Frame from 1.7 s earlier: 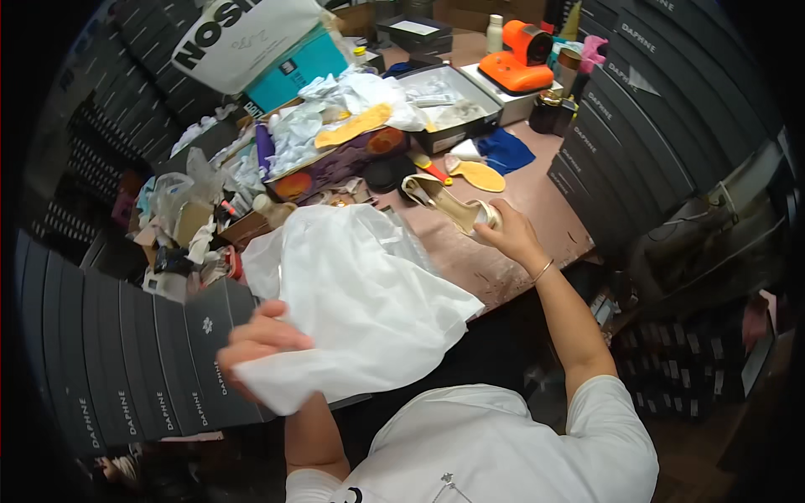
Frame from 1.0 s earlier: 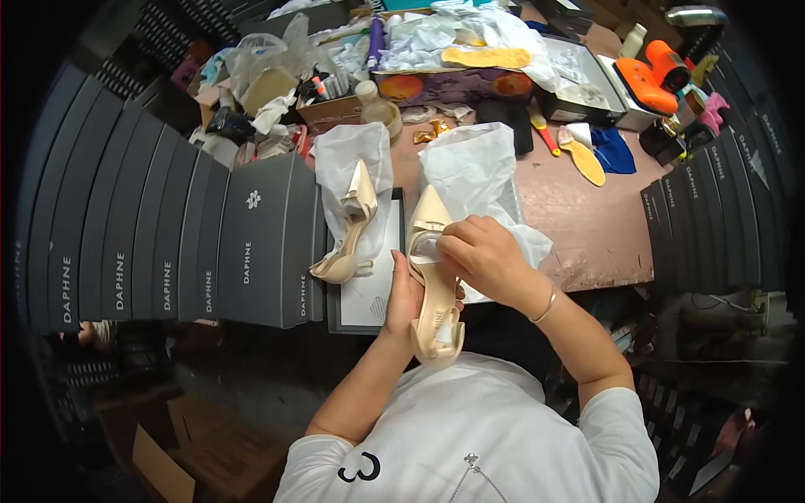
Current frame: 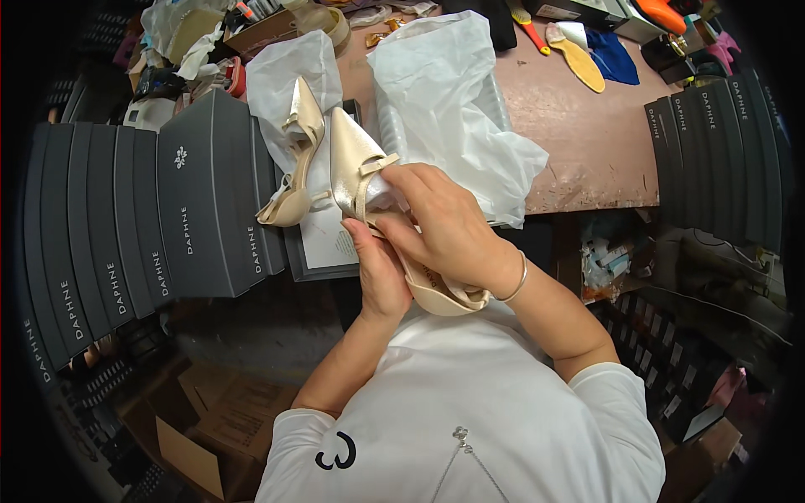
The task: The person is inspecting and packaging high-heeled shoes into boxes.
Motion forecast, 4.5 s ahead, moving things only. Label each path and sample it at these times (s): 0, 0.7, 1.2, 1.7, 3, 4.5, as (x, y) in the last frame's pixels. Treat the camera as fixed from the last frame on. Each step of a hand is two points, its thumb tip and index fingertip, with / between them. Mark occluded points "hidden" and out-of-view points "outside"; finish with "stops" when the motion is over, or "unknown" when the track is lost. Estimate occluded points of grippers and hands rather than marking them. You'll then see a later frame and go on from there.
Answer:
cream high-heeled shoe: (390, 220) (356, 207) (361, 221) (363, 223) (380, 278) (381, 294)
crumpled paper toe stuffing: (380, 192) (428, 134) (427, 147) stops
white toe insert: hidden (345, 176) (361, 208) (426, 98) stops
left hand: (339, 220)/(382, 182) (301, 184)/(364, 170) (300, 208)/(347, 177) (319, 228)/(352, 181) (315, 198)/(330, 188) (332, 209)/(347, 196)
right hand: (388, 223)/(390, 171) (442, 142)/(432, 118) (398, 219)/(388, 207) (309, 234)/(333, 167) (327, 293)/(333, 240) (376, 346)/(359, 305)

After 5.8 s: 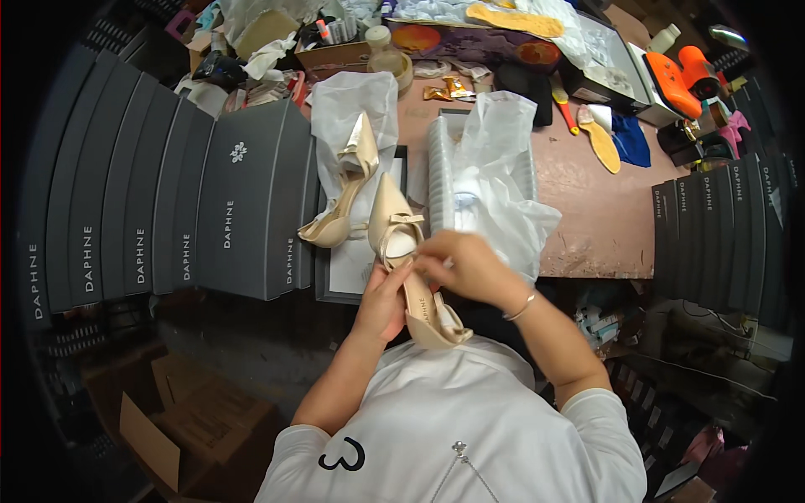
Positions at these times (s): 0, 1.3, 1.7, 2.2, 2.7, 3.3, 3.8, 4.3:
cream high-heeled shoe: (410, 267) (426, 252) (502, 249) (462, 218) (463, 215) (453, 252) (460, 239) (452, 229)
cream high-heeled shoe: (346, 185) (346, 185) (346, 185) (346, 185) (383, 180) (350, 232) (380, 241) (379, 235)
crumpled paper toe stuffing: (465, 201) (420, 229) (502, 207) (461, 194) (465, 191) (455, 202) hidden hidden
left hand: (407, 262)/(404, 239) (403, 229)/(440, 234) (472, 263)/(483, 252) (315, 225)/(320, 199) (382, 208)/(391, 192) (382, 261)/(387, 264) (391, 306)/(401, 276) (390, 287)/(405, 263)
right hand: (428, 265)/(417, 235) (426, 253)/(433, 222) (497, 217)/(504, 160) (503, 237)/(486, 216) (479, 239)/(456, 221) (456, 302)/(428, 293) (458, 300)/(433, 290) (451, 293)/(437, 283)

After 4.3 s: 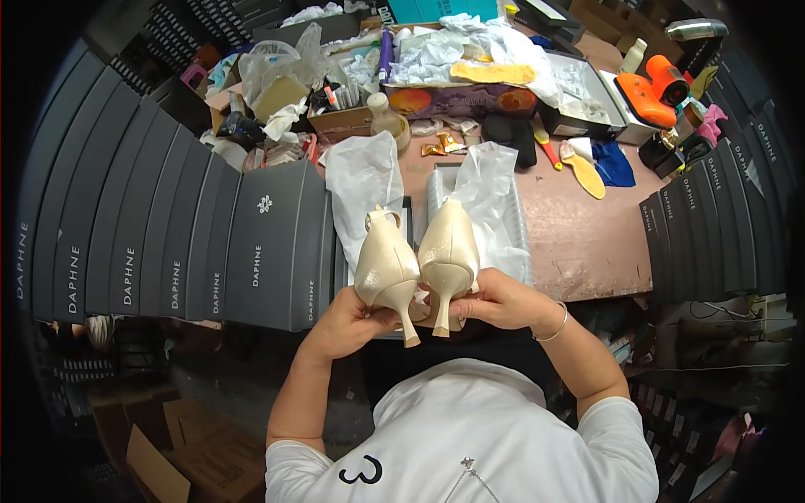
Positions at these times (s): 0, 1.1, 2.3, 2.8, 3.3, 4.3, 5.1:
cream high-heeled shoe: (448, 262) (579, 216) (581, 230) stops
cream high-heeled shoe: (387, 270) (404, 265) (518, 246) (445, 313) (464, 303) (387, 173) (502, 224)
white dust bag: (488, 201) (488, 201) (488, 201) (488, 201) (488, 201) (488, 201) (485, 166)
white dust bag: (362, 182) (362, 182) (392, 150) (396, 249) (413, 245) (371, 200) (490, 236)
left hand: (399, 313)/(411, 293) (404, 262)/(426, 262) (389, 183)/(378, 191) (381, 304)/(379, 283) (418, 298)/(421, 284) (401, 263)/(384, 241) (473, 175)/(455, 168)
right hand: (450, 312)/(439, 309) (590, 204)/(570, 200) (543, 355)/(514, 272) (485, 344)/(444, 315) (517, 333)/(457, 321) (526, 298)/(458, 291) (488, 272)/(485, 250)

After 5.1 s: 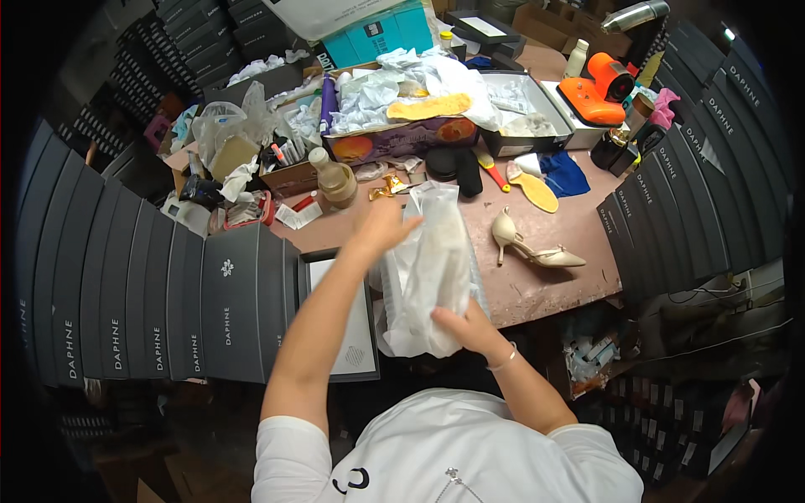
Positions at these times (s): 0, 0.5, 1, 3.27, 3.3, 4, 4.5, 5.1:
cream high-heeled shoe: (533, 248) (533, 248) (528, 245) (535, 229) (529, 231) (525, 236) (525, 236) hidden
cream high-heeled shoe: (440, 264) (401, 277) (421, 296) (421, 296) (421, 296) hidden hidden hidden
white dust bag: (421, 207) (347, 111) (349, 228) (540, 242) (533, 243) (538, 248) (538, 248) (522, 232)
white dust bag: (431, 277) (403, 282) (425, 298) (425, 298) (425, 298) hidden hidden hidden
white foam liner sheet: (421, 289) (421, 289) (421, 289) (421, 289) (421, 289) (404, 295) (444, 278) (413, 274)
left hand: (414, 217)/(396, 212) (327, 178)/(327, 170) (312, 285)/(310, 279) (405, 372)/(413, 372) (386, 365)/(398, 372) (434, 354)/(426, 335) (439, 307)/(427, 252) (455, 248)/(471, 246)
right hand: (436, 310)/(432, 288) (413, 317)/(418, 296) (536, 262)/(528, 245) (539, 288)/(543, 279) (546, 297)/(551, 289) (409, 328)/(409, 318) (610, 289)/(614, 251) (499, 216)/(478, 189)

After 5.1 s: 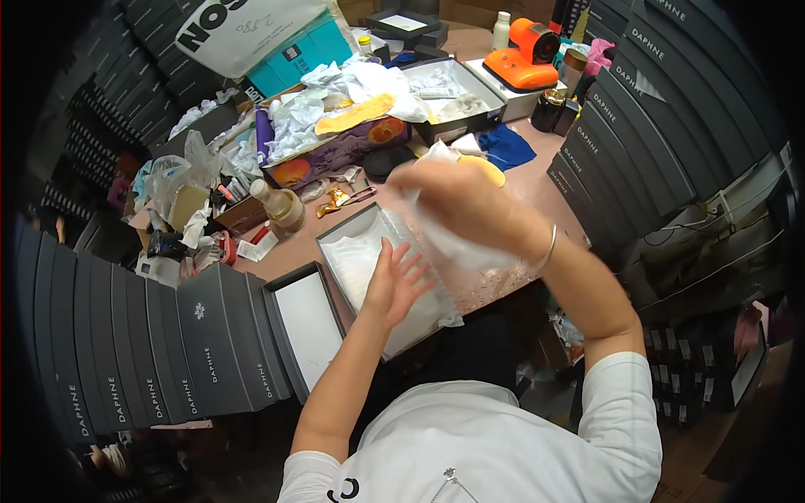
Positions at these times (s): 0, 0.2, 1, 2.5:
white dust bag: (459, 214) (398, 271) (394, 277) hidden
gray shoe box base: (384, 282) (384, 282) (384, 282) (359, 294)
gray shoe box lid: (309, 329) (309, 329) (309, 329) (368, 276)
left hand: (400, 245)/(419, 239) (400, 289)/(414, 265) (415, 271)/(394, 264) (348, 351)/(340, 329)
right hand: (424, 204)/(393, 183) (376, 419)/(359, 413) (443, 280)/(447, 265) (401, 285)/(401, 260)

